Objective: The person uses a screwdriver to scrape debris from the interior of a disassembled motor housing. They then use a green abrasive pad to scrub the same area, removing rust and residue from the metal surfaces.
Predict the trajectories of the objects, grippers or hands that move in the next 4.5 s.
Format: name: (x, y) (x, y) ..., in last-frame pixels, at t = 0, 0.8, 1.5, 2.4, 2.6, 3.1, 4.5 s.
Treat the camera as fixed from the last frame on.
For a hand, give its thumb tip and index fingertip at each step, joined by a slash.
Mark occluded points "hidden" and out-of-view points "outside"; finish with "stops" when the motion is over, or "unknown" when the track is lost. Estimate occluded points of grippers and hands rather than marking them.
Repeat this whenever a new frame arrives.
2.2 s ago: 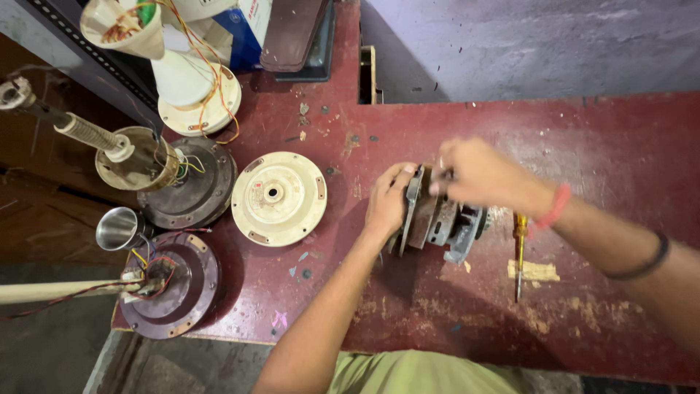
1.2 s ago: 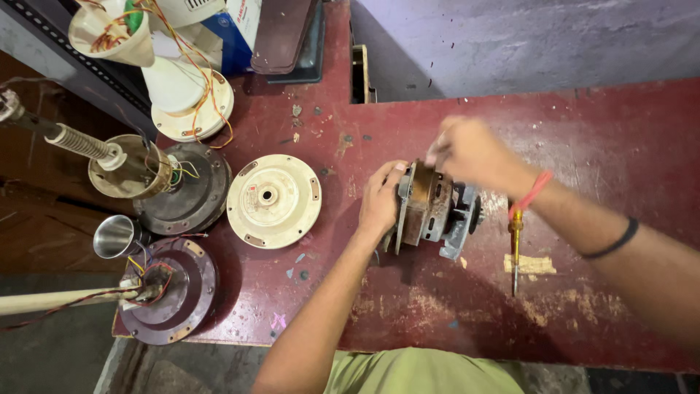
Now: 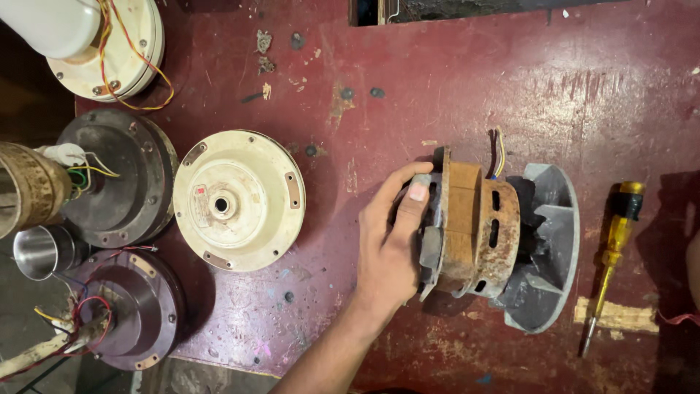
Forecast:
yellow-handled screwdriver: (610, 263) (610, 263) (610, 263) outside outside (684, 156) outside
green abrasive pad: outside outside hidden (603, 324) stops
rusty motor with grey fan: (490, 234) (490, 249) (491, 263) (493, 265) (495, 267) (489, 264) (484, 258)
left hand: (420, 185)/(430, 172) (418, 194)/(429, 180) (426, 205)/(436, 187) stops
right hand: (688, 207)/(681, 199) outside (584, 279)/(582, 245) outside outside (557, 239)/(587, 222) outside/(519, 392)

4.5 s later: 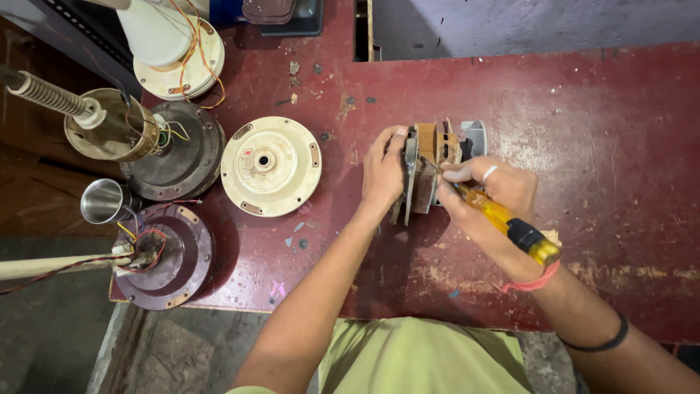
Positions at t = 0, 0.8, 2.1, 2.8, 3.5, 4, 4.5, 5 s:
yellow-handled screwdriver: (489, 209) (476, 206) (479, 228) (485, 236) (458, 222) (467, 234) (448, 239) (441, 223)
right hand: (444, 187)/(451, 180) (433, 185)/(444, 176) (435, 189)/(446, 183) (444, 185)/(453, 182) (435, 193)/(450, 188) (434, 188)/(446, 183) (428, 195)/(442, 191) (427, 193)/(441, 191)

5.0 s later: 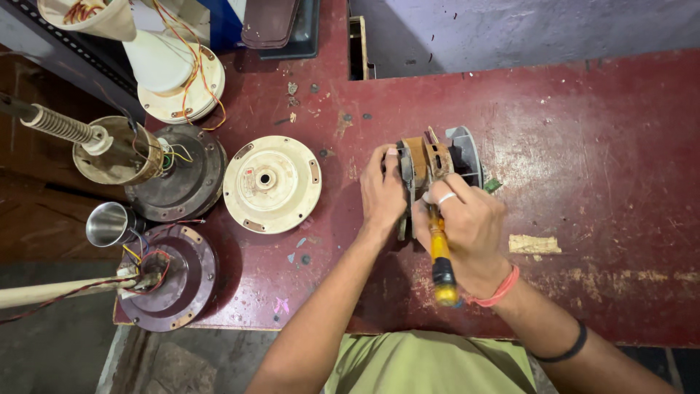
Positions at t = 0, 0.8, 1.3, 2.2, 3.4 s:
yellow-handled screwdriver: (439, 238) (523, 163) (502, 244) (479, 259) (519, 83)
left hand: (392, 151)/(395, 148) (392, 151)/(396, 149) (391, 150)/(394, 149) (391, 150)/(394, 148) (389, 150)/(411, 146)
right hand: (423, 210)/(436, 208) (457, 157)/(471, 163) (455, 208)/(459, 203) (438, 211)/(451, 213) (469, 97)/(472, 88)

